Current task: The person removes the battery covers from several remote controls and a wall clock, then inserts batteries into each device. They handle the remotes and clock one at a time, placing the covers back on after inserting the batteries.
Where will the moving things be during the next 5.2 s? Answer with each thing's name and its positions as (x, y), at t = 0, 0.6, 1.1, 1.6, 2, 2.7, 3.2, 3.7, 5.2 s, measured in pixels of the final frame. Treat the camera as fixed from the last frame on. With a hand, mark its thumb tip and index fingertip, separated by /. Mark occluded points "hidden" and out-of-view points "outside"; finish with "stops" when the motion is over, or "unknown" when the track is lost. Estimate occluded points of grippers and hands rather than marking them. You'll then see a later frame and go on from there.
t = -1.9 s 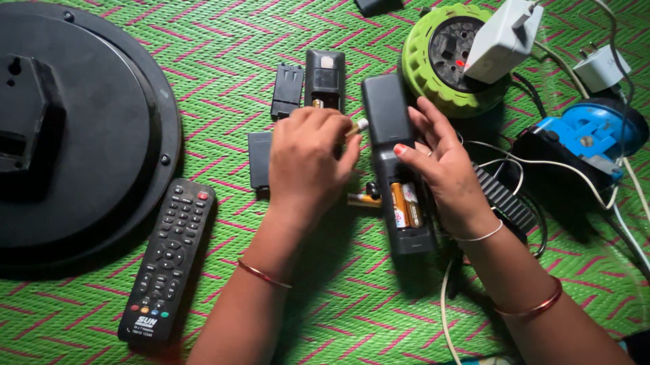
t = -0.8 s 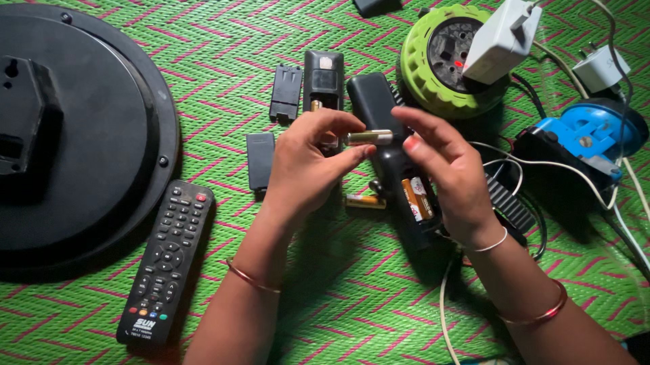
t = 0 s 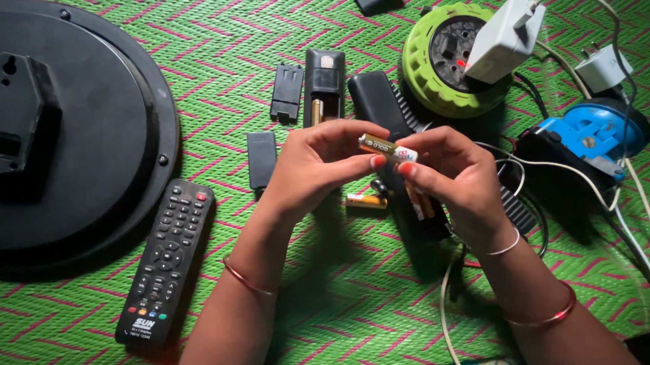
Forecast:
gold battery: (388, 148) (391, 163) (406, 180) (414, 215) (412, 213) (411, 214) (313, 91) (323, 94) (330, 111)
left hand: (374, 160)/(381, 134) (386, 167)/(397, 149) (392, 181)/(411, 136) (401, 195)/(420, 179) (400, 198)/(417, 178) (405, 198)/(415, 185) (305, 92)/(302, 58) (317, 98)/(311, 76) (321, 115)/(330, 96)
right hand: (409, 169)/(404, 147) (416, 177)/(411, 169) (425, 186)/(410, 165) (446, 233)/(426, 206) (443, 232)/(422, 209) (442, 232)/(418, 212) (453, 164)/(428, 145) (356, 218)/(352, 191) (340, 237)/(329, 192)

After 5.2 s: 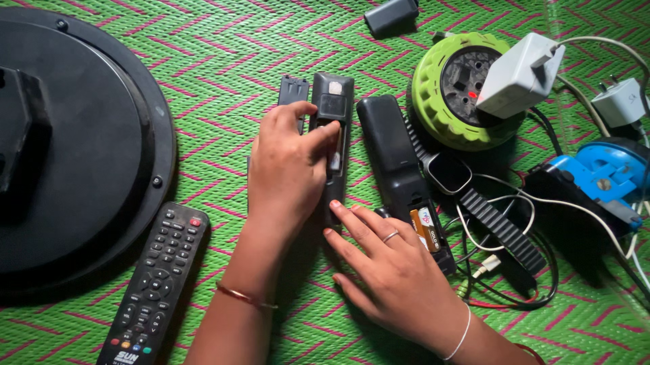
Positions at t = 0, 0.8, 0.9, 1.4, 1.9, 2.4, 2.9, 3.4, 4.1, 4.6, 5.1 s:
black notched battery cover: (294, 95) (294, 95) (293, 102) (291, 100) (286, 101) (304, 86) (264, 67) stops
black flat battery cover: (258, 189) (258, 189) (258, 189) (258, 189) (258, 189) (258, 189) (258, 189) (258, 175) (355, 175) (391, 161) (410, 178)
left hand: (326, 148)/(337, 129) (296, 132)/(284, 106) (299, 137)/(291, 114) (296, 126)/(285, 122) (300, 130)/(292, 125) (273, 100)/(281, 98) (231, 90)/(227, 92) (276, 167)/(244, 148) (329, 152)/(338, 131) (356, 136)/(357, 128) (371, 153)/(379, 142)
right hand: (338, 279)/(330, 232) (338, 278)/(330, 233) (339, 278)/(331, 233) (340, 279)/(330, 234) (341, 278)/(331, 233) (340, 277)/(330, 234) (343, 275)/(333, 231) (340, 274)/(330, 231) (387, 220)/(395, 196) (438, 204)/(432, 156) (440, 205)/(429, 170)

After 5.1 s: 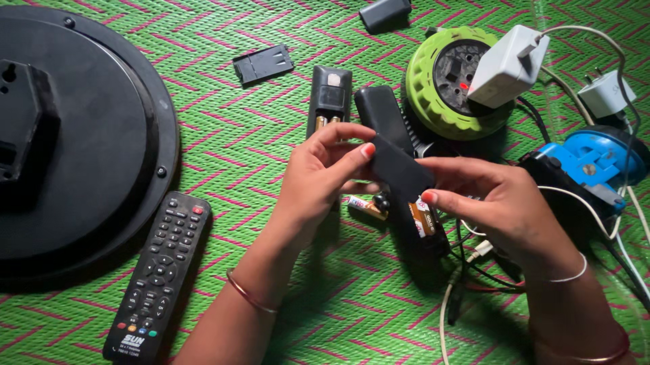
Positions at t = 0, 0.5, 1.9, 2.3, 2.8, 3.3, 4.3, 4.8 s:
black flat battery cover: (402, 168) (406, 181) (442, 216) (444, 213) (437, 219) (426, 213) (420, 213) (423, 222)
left hand: (366, 148)/(373, 138) (380, 164)/(383, 150) (388, 191)/(390, 165) (391, 193)/(392, 167) (390, 196)/(393, 168) (389, 198)/(393, 168) (384, 206)/(396, 175) (386, 204)/(397, 173)
right hand: (432, 197)/(422, 165) (448, 195)/(417, 173) (472, 209)/(453, 193) (471, 201)/(449, 182) (460, 214)/(436, 198) (433, 214)/(416, 182) (422, 193)/(409, 166) (421, 209)/(411, 176)

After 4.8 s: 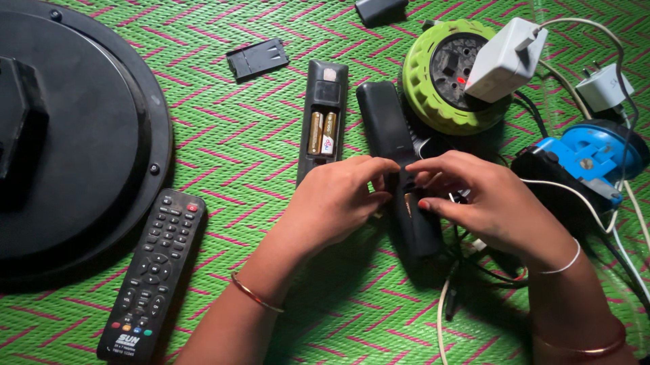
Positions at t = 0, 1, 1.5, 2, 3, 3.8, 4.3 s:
black flat battery cover: (424, 219) (434, 242) (436, 260) (450, 233) (432, 220) (414, 220) (414, 220)
right hand: (421, 205)/(410, 171) (432, 215)/(412, 185) (450, 262)/(464, 238) (457, 233)/(445, 215) (453, 209)/(433, 189) (417, 207)/(421, 182) (410, 205)/(428, 178)

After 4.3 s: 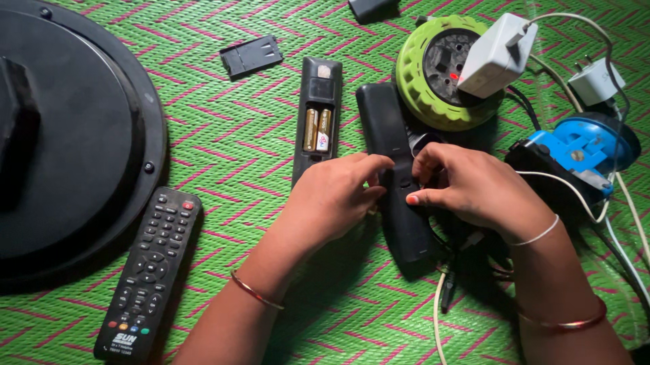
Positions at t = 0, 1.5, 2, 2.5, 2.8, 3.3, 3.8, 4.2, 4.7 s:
dark grey curved battery cover: (373, 7) (373, 7) (343, 52) (313, 98) (272, 113) (289, 106) (317, 118) (315, 128) (314, 131)
left hand: (384, 191)/(390, 166) (327, 36)/(328, 21) (374, 10)/(384, 2) (289, 63)/(270, 60) (257, 91)/(252, 72) (270, 108)/(274, 81) (307, 135)/(317, 114) (300, 150)/(317, 127) (307, 167)/(312, 127)
right hand: (406, 203)/(423, 176) (385, 190)/(398, 159) stops

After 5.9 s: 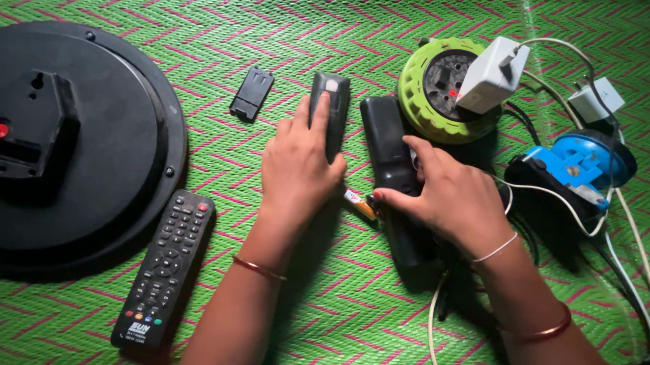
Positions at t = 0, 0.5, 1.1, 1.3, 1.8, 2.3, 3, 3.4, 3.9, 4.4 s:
white-faced remote with black back: (395, 178) (399, 169) (406, 133) (399, 131) (371, 108) (338, 75) stops
dark grey remote with green buttons: (323, 138) (295, 98) (300, 77) (295, 33) stops
black notched battery cover: (252, 92) (252, 92) (252, 92) (252, 92) (252, 92) (252, 92) (252, 92) (266, 97) (274, 109) hidden
left hand: (338, 157)/(320, 94) (286, 108)/(275, 81) (322, 119)/(309, 81) (342, 125)/(333, 91) (394, 176)/(374, 113) (352, 137)/(338, 118) (261, 112)/(244, 81) (267, 122)/(255, 74) (282, 140)/(283, 117) (208, 265)/(166, 235)
right hand: (377, 195)/(408, 136) (394, 208)/(412, 138) (437, 138)/(389, 134) (429, 143)/(391, 133) (401, 160)/(391, 125) (385, 182)/(379, 136) (377, 190)/(364, 160) (367, 208)/(355, 170) (366, 210)/(355, 176) (377, 210)/(360, 176)

